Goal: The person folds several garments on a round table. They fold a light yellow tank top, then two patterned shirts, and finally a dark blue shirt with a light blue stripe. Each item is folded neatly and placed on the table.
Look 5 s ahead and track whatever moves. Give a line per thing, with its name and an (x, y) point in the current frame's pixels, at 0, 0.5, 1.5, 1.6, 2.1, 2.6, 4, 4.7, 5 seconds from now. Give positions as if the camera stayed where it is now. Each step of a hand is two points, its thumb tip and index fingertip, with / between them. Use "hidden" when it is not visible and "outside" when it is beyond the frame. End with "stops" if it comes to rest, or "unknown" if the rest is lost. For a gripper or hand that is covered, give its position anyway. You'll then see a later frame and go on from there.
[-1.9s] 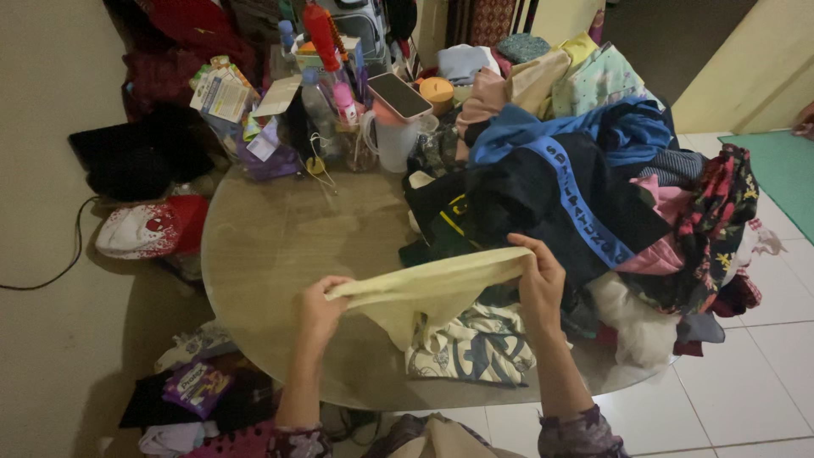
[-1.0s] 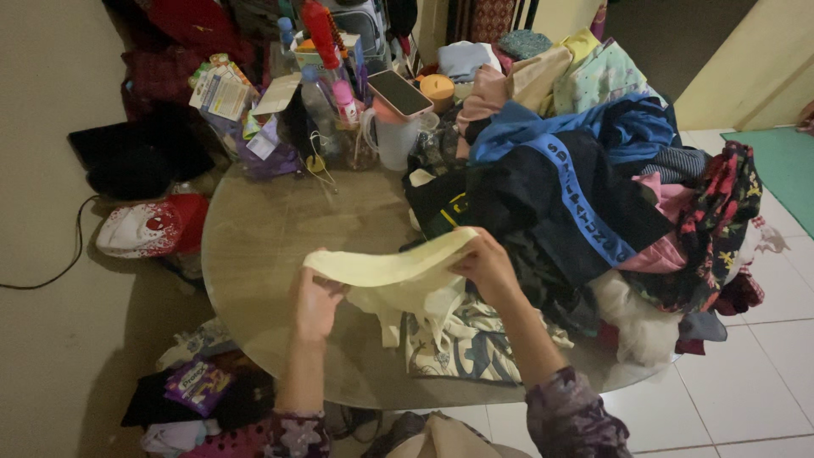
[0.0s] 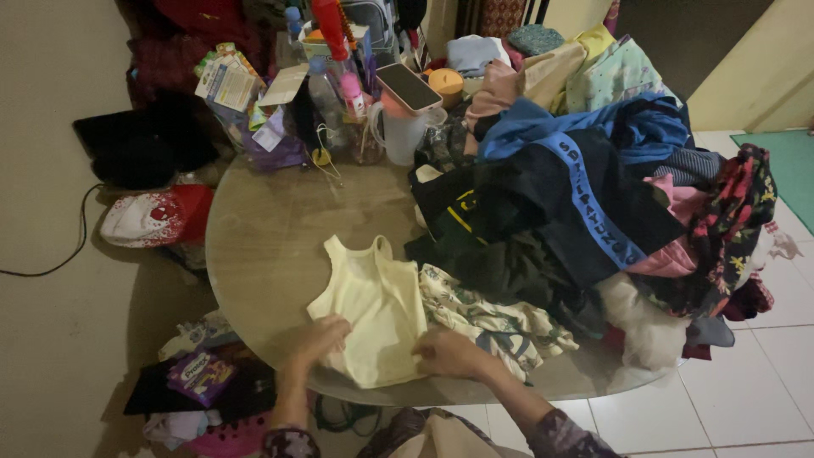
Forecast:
light yellow tank top: (373, 316) (378, 316) (378, 317) (377, 317) (367, 303) (364, 308) (335, 260) (336, 248) (345, 285)
left hand: (348, 326)/(348, 334) (387, 321)/(376, 292) (338, 312)/(320, 307) (335, 307)/(322, 303) (309, 291)/(296, 280) (290, 279)/(299, 270) (245, 261)/(246, 256) (267, 261)/(260, 252) (296, 308)/(294, 302)
right hand: (423, 367)/(417, 355) (438, 364)/(438, 319) (415, 297)/(422, 296) (418, 295)/(425, 291) (424, 276)/(421, 280) (421, 274)/(415, 277) (436, 229)/(430, 219) (410, 234)/(406, 228) (404, 298)/(410, 285)

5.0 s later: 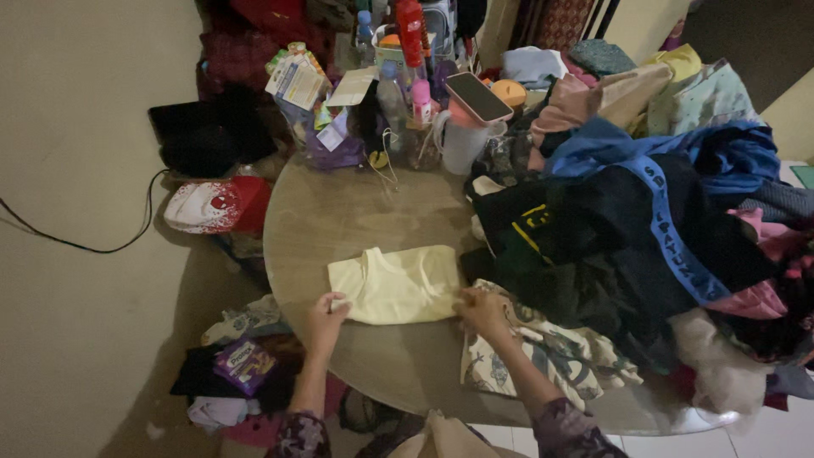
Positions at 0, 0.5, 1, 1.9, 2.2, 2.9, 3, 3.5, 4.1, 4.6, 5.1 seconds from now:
light yellow tank top: (397, 288) (388, 302) (390, 305) (385, 304) (386, 305) (391, 309) (391, 309) (391, 309) (373, 290) stops
left hand: (348, 306)/(344, 300) (334, 329)/(321, 305) (347, 300)/(339, 293) (427, 340)/(433, 312) (424, 341)/(429, 313) (367, 302)/(356, 302) (363, 301)/(355, 303) (333, 296)/(330, 297) (333, 311)/(319, 303) (326, 312)/(313, 308) (324, 313)/(318, 308)
right hand: (457, 306)/(462, 293) (446, 332)/(452, 332) (432, 297)/(438, 292) (434, 262)/(433, 275) (425, 270)/(431, 264) (415, 279)/(423, 275) (418, 278)/(425, 273) (439, 278)/(442, 278) (422, 301)/(432, 284) (431, 296)/(433, 296) (434, 307)/(432, 303)

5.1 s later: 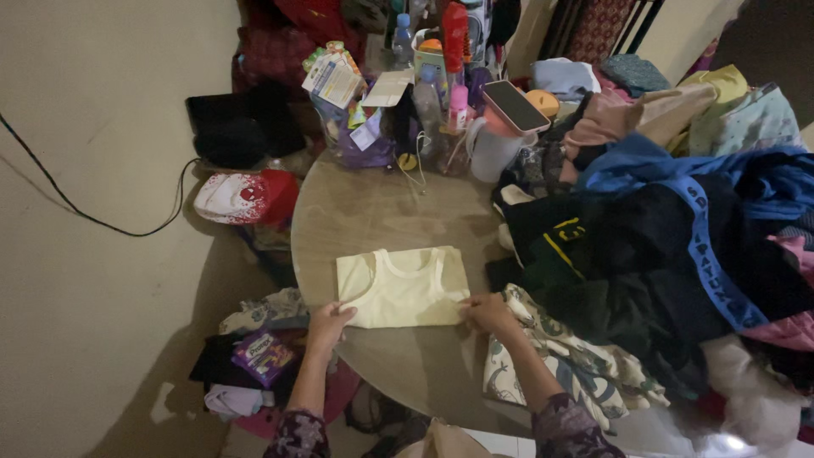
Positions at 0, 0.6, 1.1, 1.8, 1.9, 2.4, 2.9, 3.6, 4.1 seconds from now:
light yellow tank top: (403, 289) (405, 298) (397, 297) (394, 307) (396, 309) (413, 313) (412, 317) (405, 315) (416, 320)
left hand: (355, 309)/(348, 304) (349, 333)/(343, 325) (429, 345)/(420, 309) (439, 333)/(445, 328) (437, 336)/(443, 333) (393, 328)/(398, 321) (393, 329)/(374, 311) (368, 323)/(349, 310) (379, 319)/(372, 295)
right hand: (466, 311)/(462, 307) (475, 318)/(474, 306) (453, 319)/(454, 315) (450, 325)/(441, 293) (456, 311)/(442, 298) (462, 301)/(460, 295) (439, 305)/(445, 298) (432, 279)/(435, 268) (443, 315)/(451, 311)

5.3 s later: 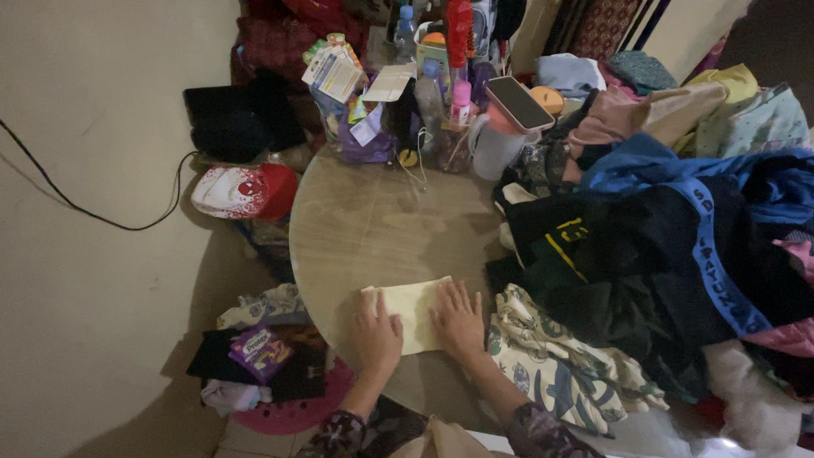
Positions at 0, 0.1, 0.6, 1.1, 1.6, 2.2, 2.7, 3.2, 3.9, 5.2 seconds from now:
light yellow tank top: (412, 316) (414, 314) (434, 312) (428, 317) (424, 284) (425, 313) (426, 312) (424, 307) (417, 305) (348, 284)
left hand: (398, 316)/(377, 288) (393, 316)/(365, 288) (415, 313)/(397, 292) (410, 311)/(413, 305) (406, 296)/(404, 282) (405, 307)/(400, 304) (405, 305)/(390, 292) (425, 328)/(419, 299) (420, 337)/(421, 309) (355, 313)/(350, 284)
right hand: (433, 310)/(443, 284) (430, 315)/(433, 293) (421, 329)/(413, 310) (443, 299)/(436, 305) (457, 299)/(441, 288) (450, 304)/(455, 303) (448, 296)/(458, 292) (435, 322)/(436, 301) (432, 331)/(428, 313) (371, 306)/(367, 290)

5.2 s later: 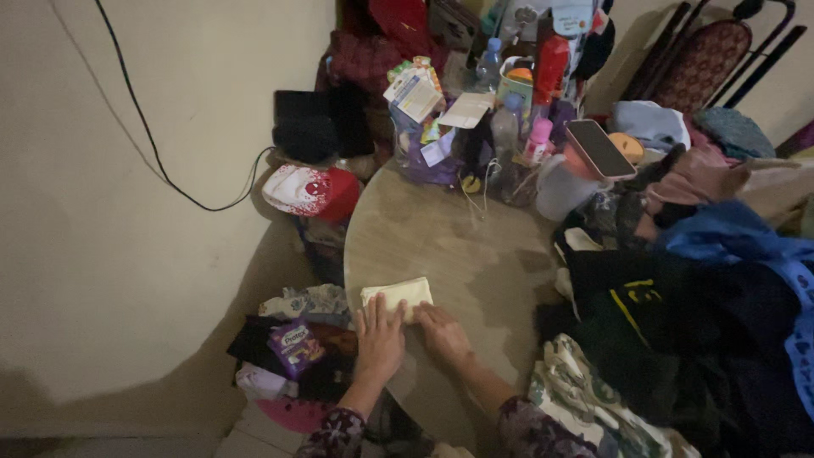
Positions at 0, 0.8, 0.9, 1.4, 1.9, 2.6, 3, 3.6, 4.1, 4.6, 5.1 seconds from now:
light yellow tank top: (398, 300) (381, 264) (380, 258) (377, 240) (378, 243) (394, 248) stops
cream dinosaur-print shirt: (572, 420) (572, 420) (572, 420) (572, 420) (572, 420) (572, 420) (598, 443) (580, 435) (519, 369) (510, 356) (496, 339)
crumpled cream patterned garment: (608, 405) (608, 405) (608, 405) (608, 405) (608, 405) (637, 428) (655, 432) (680, 448) outside outside outside
left hand: (400, 331)/(401, 301) (385, 290)/(384, 263) (384, 283)/(383, 257) (381, 259)/(381, 235) (400, 277)/(395, 254) (519, 372)/(512, 364) (550, 400)/(547, 376) (529, 389)/(528, 380) (462, 322)/(460, 313) (458, 318)/(448, 313) (438, 315)/(433, 312)
right hand: (418, 328)/(418, 311) (408, 284)/(403, 270) (398, 279)/(397, 261) (404, 258)/(395, 241) (418, 278)/(414, 267) (560, 356)/(562, 348) (588, 389)/(598, 380) (604, 392)/(610, 380) (655, 398)/(654, 394) (630, 398)/(648, 394) (499, 417)/(494, 391)

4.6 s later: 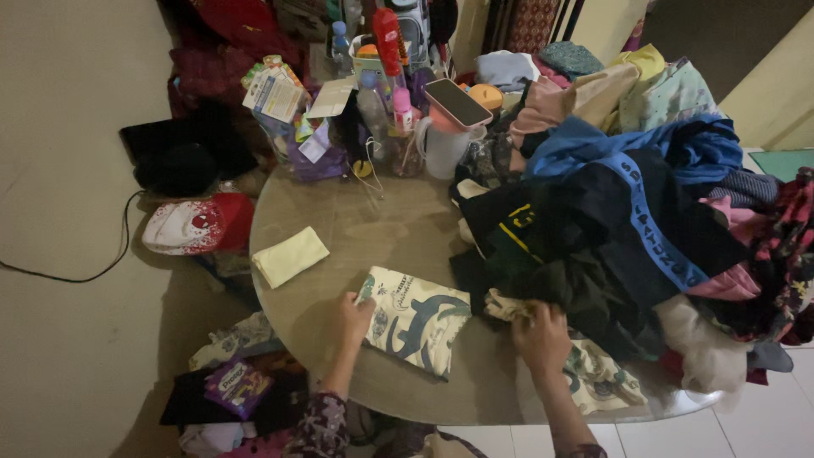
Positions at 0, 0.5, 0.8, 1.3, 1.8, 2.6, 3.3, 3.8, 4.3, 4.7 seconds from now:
cream dinosaur-print shirt: (415, 319) (395, 309) (383, 300) (388, 304) (395, 302) (395, 303) (384, 294) (382, 299) stops
crumpled cream patterned garment: (577, 359) (559, 358) stops
left hand: (370, 302)/(361, 301) (354, 306)/(352, 305) (374, 330)/(374, 327) (379, 327)/(352, 321) (366, 307)/(364, 307) (380, 319)/(374, 312) (306, 322)/(322, 306) (316, 309)/(313, 296) (322, 308)/(322, 288) (317, 332)/(316, 324)
right hand: (522, 315)/(533, 306) (421, 376)/(411, 355) (426, 330)/(430, 311) (422, 336)/(422, 325) (424, 325)/(427, 314) (442, 265)/(443, 259) (459, 316)/(445, 296) (461, 289)/(468, 268) (461, 276)/(461, 279) (475, 310)/(464, 308)

